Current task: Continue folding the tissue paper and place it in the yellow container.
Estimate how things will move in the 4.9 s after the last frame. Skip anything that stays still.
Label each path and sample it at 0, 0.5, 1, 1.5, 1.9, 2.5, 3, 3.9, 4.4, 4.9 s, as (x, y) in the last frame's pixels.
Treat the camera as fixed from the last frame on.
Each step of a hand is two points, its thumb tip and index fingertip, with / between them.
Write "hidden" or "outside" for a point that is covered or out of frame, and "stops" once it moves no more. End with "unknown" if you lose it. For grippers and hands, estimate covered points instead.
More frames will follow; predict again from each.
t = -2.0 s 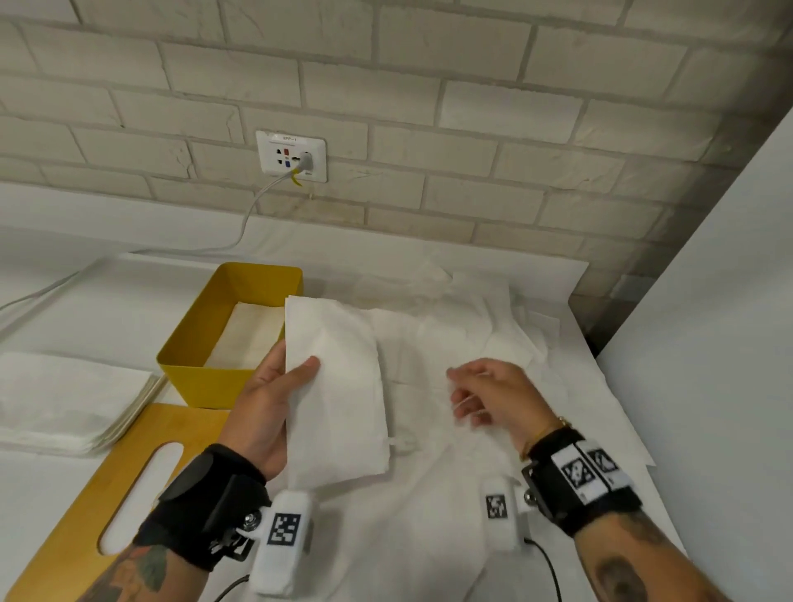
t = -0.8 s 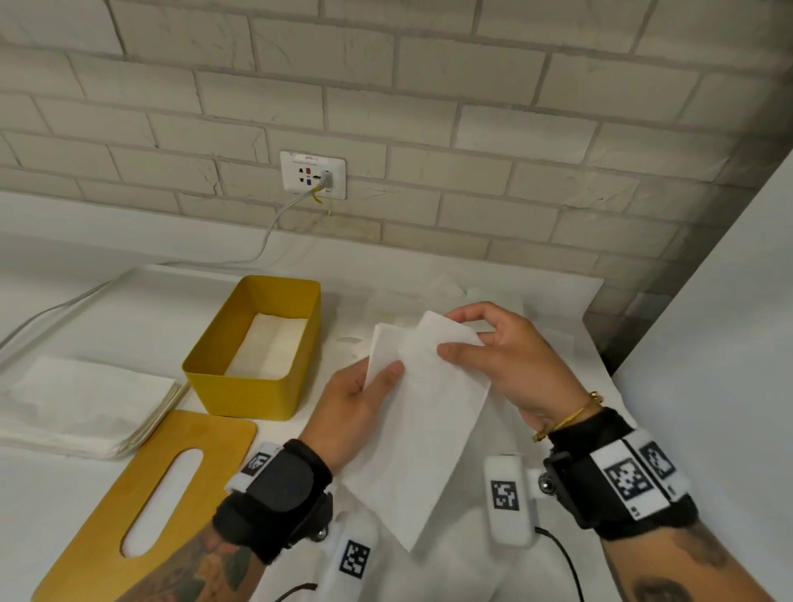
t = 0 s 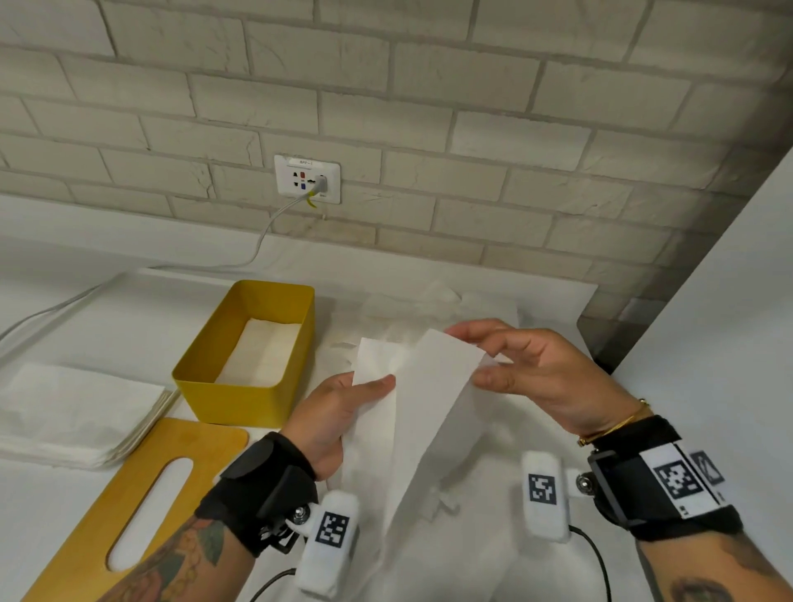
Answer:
stack of folded white tissues: (374, 422) (377, 387) (413, 422) (395, 395) (366, 388) (339, 410) (375, 430) (389, 428) (406, 452) (395, 456)
white tissue sheet: (431, 416) (456, 426) (421, 419) (395, 395) hidden hidden hidden hidden hidden hidden
white tissue sheet: hidden hidden hidden hidden hidden (450, 372) (471, 350) (391, 428) (406, 452) hidden
left hand: (395, 381)/(408, 382) (364, 337)/(389, 337) (382, 336)/(425, 356) (376, 342)/(399, 344) (351, 343)/(366, 339) (322, 361)/(334, 355) (355, 377)/(377, 380) (375, 383)/(394, 390) (401, 404)/(418, 407) (389, 408)/(402, 414)
right hand: (470, 379)/(475, 367) (448, 376)/(440, 361) (401, 358)/(410, 327) (407, 380)/(428, 341) (373, 478)/(369, 463) (458, 359)/(477, 363) (480, 324)/(487, 308) (405, 419)/(434, 376) (432, 363)/(428, 375) (463, 365)/(458, 371)

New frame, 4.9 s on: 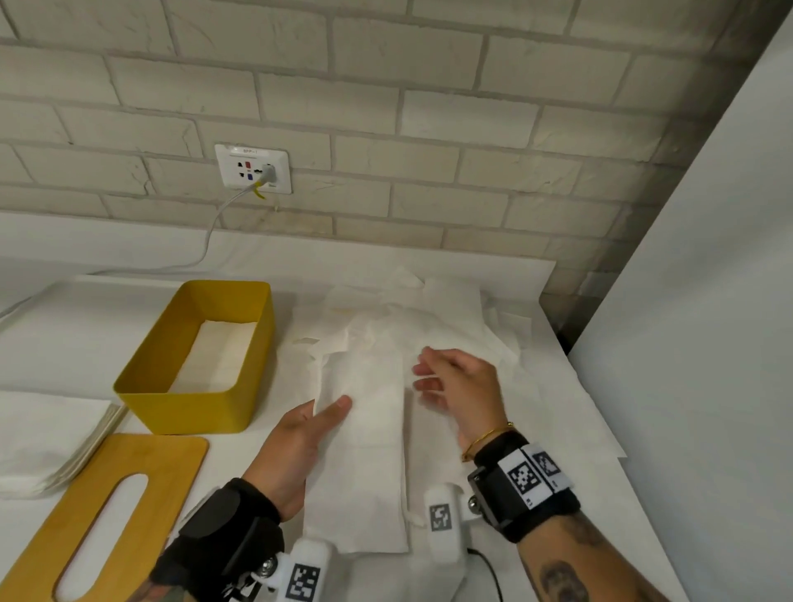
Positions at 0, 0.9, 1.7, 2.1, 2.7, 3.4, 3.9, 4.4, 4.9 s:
stack of folded white tissues: (359, 449) (324, 420) (345, 430) (346, 416) (375, 418) (349, 418) (377, 421) (360, 401) (375, 404)
white tissue sheet: hidden (458, 349) (392, 405) (418, 374) (384, 414) (400, 396) (377, 421) hidden hidden
left hand: (349, 402)/(365, 406) (308, 375)/(322, 373) (349, 381)/(368, 378) (327, 368)/(351, 363) (353, 374)/(378, 370) (315, 360)/(352, 364) (361, 377)/(380, 368) (340, 347)/(356, 343) (360, 392)/(337, 341)
right hand: (424, 351)/(421, 358) (495, 313)/(493, 306) (423, 334)/(433, 335) (455, 342)/(451, 323) (403, 357)/(420, 338) (433, 351)/(434, 343) (393, 346)/(397, 345) (369, 468)/(371, 427) (383, 375)/(393, 345)

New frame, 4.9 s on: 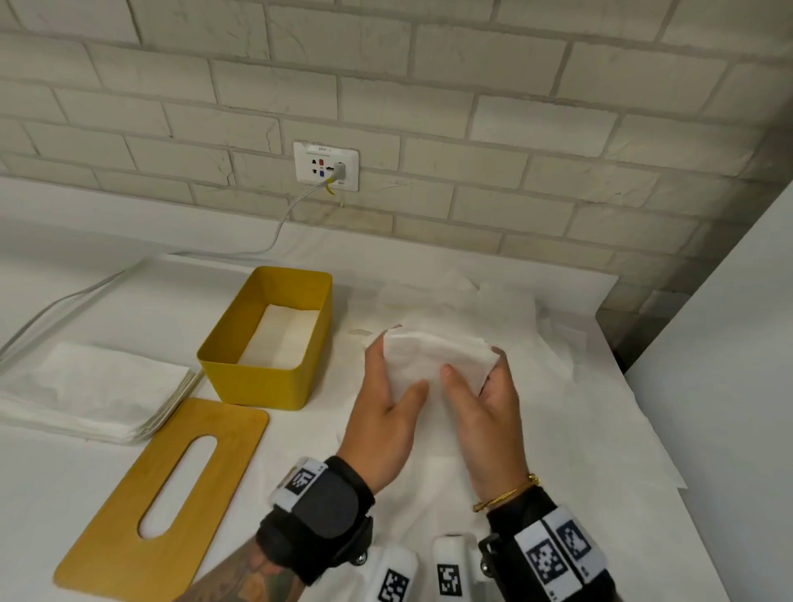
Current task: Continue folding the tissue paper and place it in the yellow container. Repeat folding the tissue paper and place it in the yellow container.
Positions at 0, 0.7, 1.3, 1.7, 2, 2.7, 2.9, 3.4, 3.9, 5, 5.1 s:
stack of folded white tissues: (434, 397) (423, 342) (282, 306) (258, 320) (266, 332) (278, 335) stops
stack of folded white tissues: hidden hidden hidden hidden hidden hidden hidden (441, 398) (464, 402) (532, 376) (525, 378)
left hand: (420, 383)/(401, 333) (385, 395)/(379, 347) (198, 336)/(208, 329) (197, 359)/(212, 350) (200, 357)/(214, 350) (202, 367)/(210, 348) (241, 364)/(247, 345) (427, 420)/(403, 382) (463, 373)/(477, 366) (473, 357)/(479, 350) (476, 349)/(478, 351)
right hand: (443, 370)/(455, 342) (436, 329)/(435, 307) (302, 314)/(298, 297) (283, 313)/(283, 328) (283, 335)/(296, 333) (244, 310)/(249, 323) (342, 303)/(339, 312) (533, 423)/(529, 425) (498, 370)/(491, 338) (564, 363)/(554, 353) (569, 352)/(576, 342)

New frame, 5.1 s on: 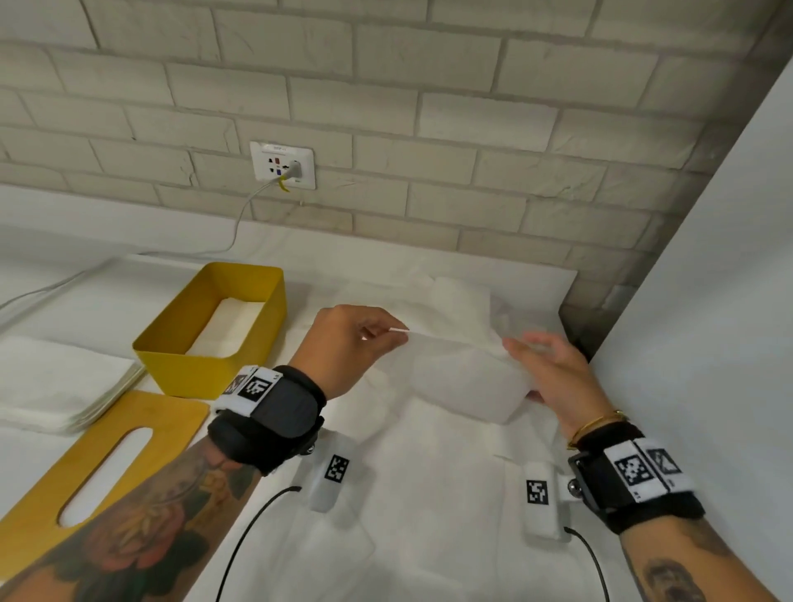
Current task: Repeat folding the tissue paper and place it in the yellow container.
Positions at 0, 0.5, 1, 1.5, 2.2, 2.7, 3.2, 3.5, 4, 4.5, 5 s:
stack of folded white tissues: (461, 366) (405, 325) (274, 393) (259, 397) (350, 387) (347, 392) (376, 410) (388, 408) (348, 393) (352, 406) (388, 390)
white tissue sheet: hidden hidden hidden (364, 446) (399, 405) (419, 384) (386, 409) (387, 408) hidden hidden hidden
white tissue sheet: hidden hidden hidden hidden hidden hidden hidden hidden hidden (523, 426) (491, 393)
left hand: (404, 335)/(406, 337) (368, 286)/(375, 276) (241, 334)/(263, 335) (225, 341)/(241, 339) (374, 371)/(382, 358) (331, 348)/(353, 347) (322, 333)/(387, 354) (368, 358)/(391, 366) (320, 335)/(342, 333) (330, 351)/(348, 350) (376, 336)/(397, 341)
right hand: (504, 339)/(517, 331) (434, 287)/(428, 292) (377, 415)/(384, 418) (403, 384)/(413, 377) (382, 333)/(387, 313) (430, 378)/(424, 348) (390, 379)/(412, 333) (384, 386)/(417, 339) (492, 414)/(493, 400) (530, 403)/(535, 401) (460, 368)/(452, 353)

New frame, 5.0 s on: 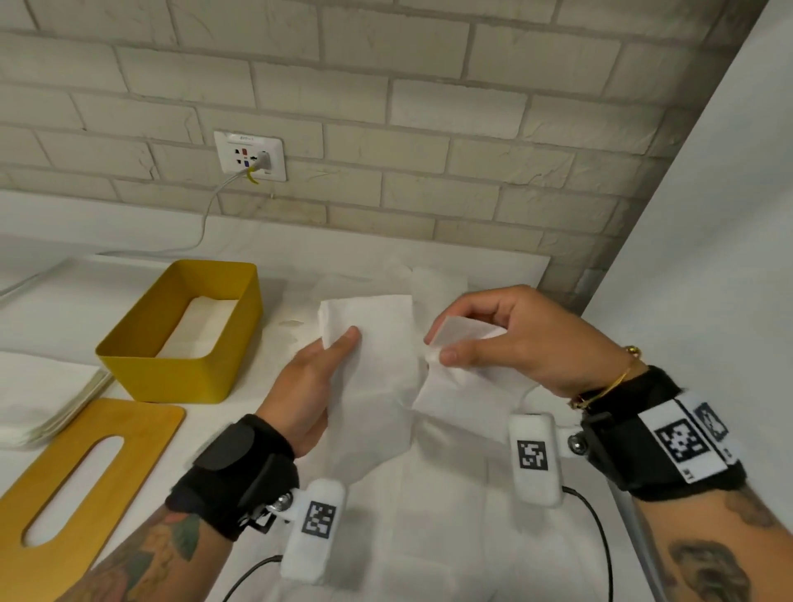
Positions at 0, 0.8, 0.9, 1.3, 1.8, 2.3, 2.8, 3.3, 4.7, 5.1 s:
stack of folded white tissues: (369, 382) (368, 399) (363, 392) (389, 413) (385, 399) (330, 386) (335, 399) (339, 404) (383, 403) (379, 396)
white tissue sheet: (471, 379) (434, 396) (441, 380) (404, 405) (389, 399) hidden hidden hidden hidden hidden
white tissue sheet: hidden hidden hidden hidden hidden (447, 440) (447, 440) (452, 439) (396, 396) (396, 381)
left hand: (355, 329)/(376, 332) (364, 359)/(381, 361) (357, 361)/(372, 361) (354, 338)/(398, 345) (364, 345)/(388, 355) (305, 338)/(322, 328) (306, 346)/(323, 337) (311, 349)/(327, 340) (376, 329)/(407, 345) (380, 359)/(393, 357)
right hand: (440, 356)/(432, 342) (450, 363)/(449, 338) (458, 357)/(457, 323) (405, 368)/(426, 325) (387, 408)/(422, 350) (489, 365)/(496, 370) (473, 369)/(491, 382) (497, 365)/(501, 363) (388, 273)/(410, 287) (443, 310)/(431, 323)

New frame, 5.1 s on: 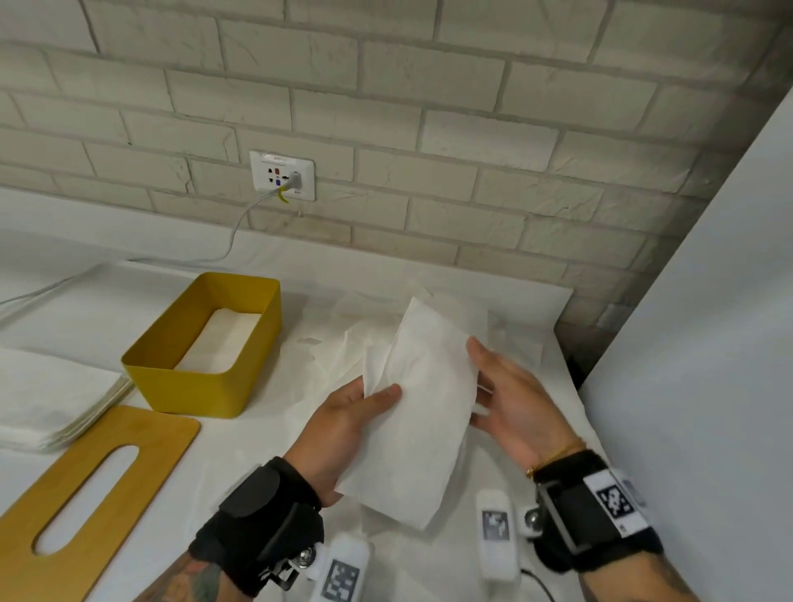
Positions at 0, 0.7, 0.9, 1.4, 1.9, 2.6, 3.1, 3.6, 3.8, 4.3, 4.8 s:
stack of folded white tissues: (396, 428) (400, 401) (410, 433) (411, 428) (347, 395) (334, 417) (361, 408) (394, 438) (397, 431) (384, 405) (314, 400)
white tissue sheet: (416, 416) (423, 458) (421, 453) (410, 428) hidden hidden hidden hidden hidden hidden hidden
white tissue sheet: hidden hidden hidden hidden (451, 563) (464, 514) (470, 458) (405, 438) (402, 432) (384, 405) hidden
left hand: (399, 390)/(413, 388) (378, 354)/(405, 356) (377, 358)/(410, 358) (388, 369)/(412, 375) (319, 335)/(343, 338) (306, 369)/(327, 368) (337, 357)/(357, 358) (369, 360)/(405, 368) (371, 357)/(406, 367) (361, 339)/(384, 344) (300, 360)/(314, 356)
right hand: (466, 344)/(451, 354) (449, 410)/(440, 391) (440, 362)/(434, 354) (430, 359)/(427, 358) (430, 500)/(438, 488) (495, 447)/(506, 439) (487, 451)/(466, 380) (416, 363)/(440, 324) (412, 359)/(438, 323) (393, 409)/(392, 384) (406, 512)/(404, 502)

